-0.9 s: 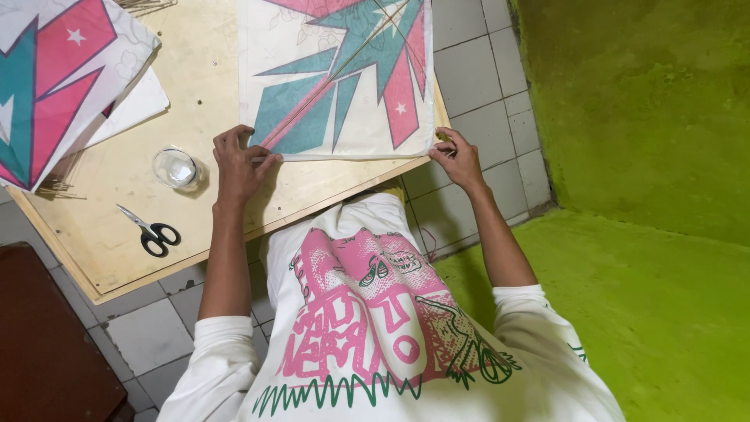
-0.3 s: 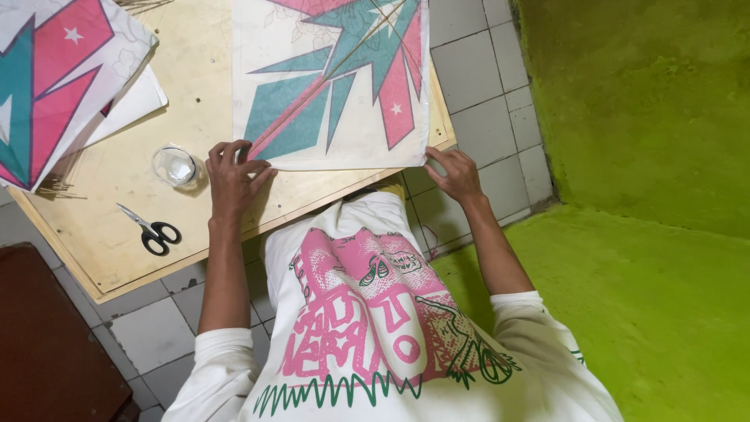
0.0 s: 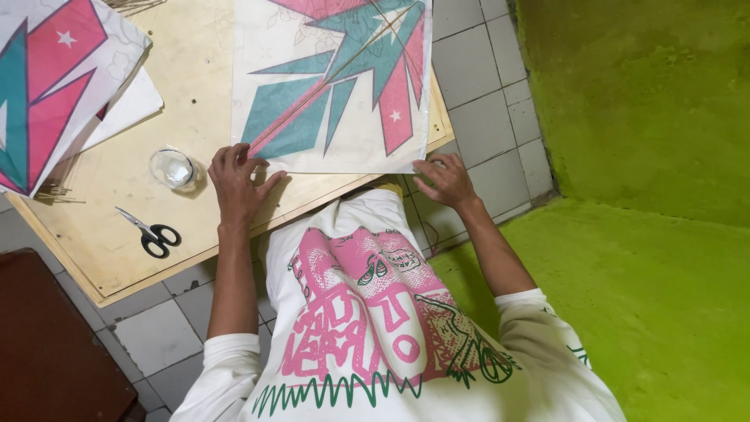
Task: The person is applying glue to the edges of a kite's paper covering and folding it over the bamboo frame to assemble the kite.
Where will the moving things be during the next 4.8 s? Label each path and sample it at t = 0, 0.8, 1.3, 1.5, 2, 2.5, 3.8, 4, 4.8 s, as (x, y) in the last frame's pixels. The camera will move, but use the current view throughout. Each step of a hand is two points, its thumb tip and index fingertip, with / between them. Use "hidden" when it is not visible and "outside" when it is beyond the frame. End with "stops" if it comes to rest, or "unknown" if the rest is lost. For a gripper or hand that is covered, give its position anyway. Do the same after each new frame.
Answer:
pink and teal paper kite with bamboo frame: (332, 77) (336, 83) (337, 80) (335, 73) (302, 55) stops
left hand: (283, 172)/(265, 166) (280, 152)/(263, 144) (279, 154)/(259, 142) (278, 161)/(254, 145) (342, 170)/(326, 136) (383, 184)/(383, 147) (384, 187)/(382, 149) (383, 187)/(382, 150) (323, 141)/(308, 115)
right hand: (416, 175)/(413, 163) (419, 198)/(412, 187) (431, 159)/(427, 161) (432, 151)/(431, 152) (413, 123)/(417, 120) (398, 161)/(397, 133) (396, 180)/(393, 158) (399, 173)/(399, 148) (428, 160)/(428, 152)

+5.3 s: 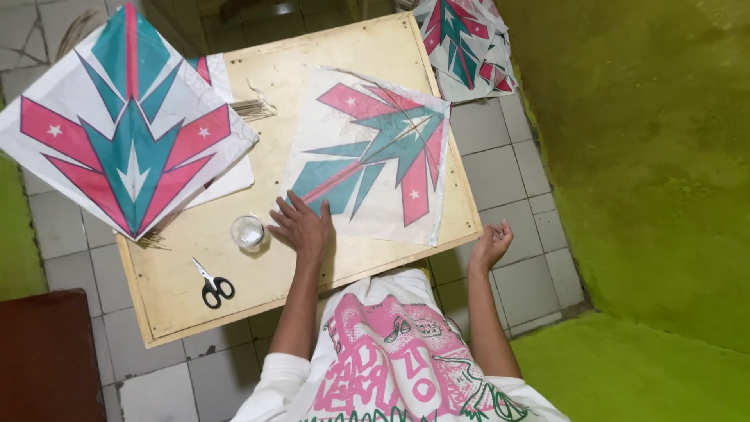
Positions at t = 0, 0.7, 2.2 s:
pink and teal paper kite with bamboo frame: (368, 157) (372, 173) (364, 166)
left hand: (327, 205)/(289, 193) (329, 252)/(302, 233) (355, 230)/(336, 212)
right hand: (488, 227)/(505, 222) (398, 243)/(392, 209) (363, 108)/(379, 85)

